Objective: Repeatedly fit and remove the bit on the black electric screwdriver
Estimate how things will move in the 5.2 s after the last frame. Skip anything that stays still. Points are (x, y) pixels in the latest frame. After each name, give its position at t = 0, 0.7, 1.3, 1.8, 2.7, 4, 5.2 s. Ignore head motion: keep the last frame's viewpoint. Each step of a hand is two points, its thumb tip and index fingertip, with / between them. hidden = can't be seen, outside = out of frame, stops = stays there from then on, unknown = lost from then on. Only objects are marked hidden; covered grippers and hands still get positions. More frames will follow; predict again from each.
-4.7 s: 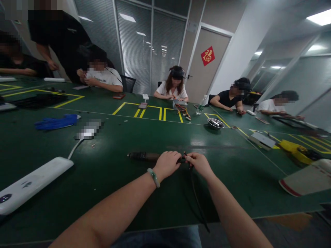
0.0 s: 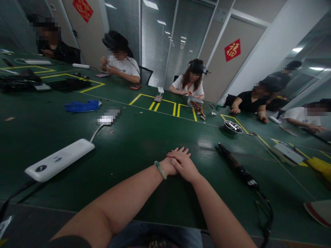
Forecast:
black corded electric screwdriver: (237, 167) (235, 163) (230, 161) (167, 155) (165, 152) stops

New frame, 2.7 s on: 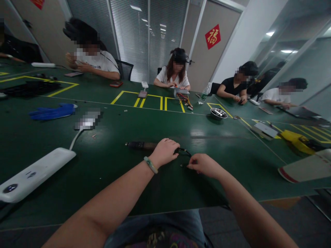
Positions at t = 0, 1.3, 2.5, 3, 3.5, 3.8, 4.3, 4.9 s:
black corded electric screwdriver: (154, 147) (155, 146) (153, 146) (155, 146) (176, 144) (221, 151) (230, 158) (226, 156)
left hand: (179, 153)/(180, 149) (181, 151)/(181, 149) (180, 150)/(180, 149) (179, 151)/(181, 147) stops
right hand: (188, 167)/(190, 168) (186, 151)/(184, 148) (184, 151)/(182, 149) (184, 150)/(182, 148) (200, 148)/(200, 147) (241, 170)/(242, 172) (242, 180)/(244, 187) (169, 148)/(164, 141)

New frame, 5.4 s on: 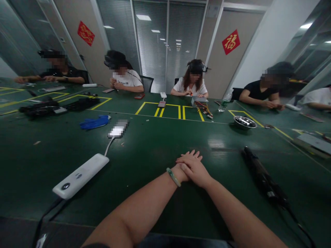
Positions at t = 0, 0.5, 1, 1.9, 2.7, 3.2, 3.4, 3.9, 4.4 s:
black corded electric screwdriver: (263, 176) (263, 176) (264, 175) (199, 160) (181, 156) stops
left hand: (196, 167)/(203, 159) (202, 169)/(203, 157) (203, 168)/(204, 157) (216, 181)/(218, 155) (206, 167)/(208, 162) (206, 168)/(206, 165) stops
right hand: (182, 165)/(176, 163) (204, 155)/(203, 149) (261, 181)/(281, 180) (205, 169)/(205, 157) (229, 184)/(232, 186) (221, 176)/(219, 175) (215, 171)/(214, 172) (212, 170)/(211, 171) (212, 169)/(211, 170)

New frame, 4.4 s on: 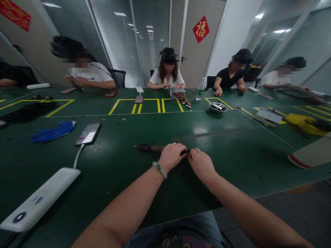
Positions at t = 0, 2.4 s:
black corded electric screwdriver: (161, 149) (251, 145)
right hand: (191, 155)/(191, 156) (231, 146)/(237, 138)

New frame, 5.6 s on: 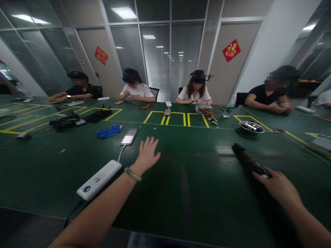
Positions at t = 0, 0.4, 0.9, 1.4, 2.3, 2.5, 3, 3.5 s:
black corded electric screwdriver: (253, 165) (174, 164) (177, 166) (174, 164) stops
left hand: (159, 152)/(157, 140) (198, 167)/(199, 156) (194, 174)/(195, 163) (197, 173)/(199, 168) (200, 169)/(199, 166) stops
right hand: (258, 171)/(262, 167) (192, 175)/(187, 163) (218, 193)/(212, 173) (208, 179)/(209, 182) (206, 169)/(204, 168) (206, 169)/(204, 168) (207, 171)/(205, 171) (206, 170)/(205, 173)

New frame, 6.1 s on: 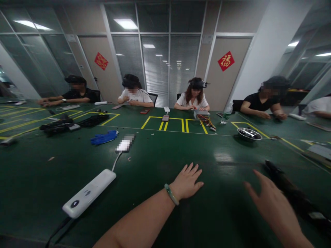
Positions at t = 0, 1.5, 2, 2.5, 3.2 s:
black corded electric screwdriver: (294, 194) (294, 194) (270, 185) (257, 180) (181, 171)
left hand: (204, 184)/(204, 171) (203, 184)/(204, 171) (203, 183)/(204, 171) (207, 185)/(206, 165) (204, 174)/(205, 162)

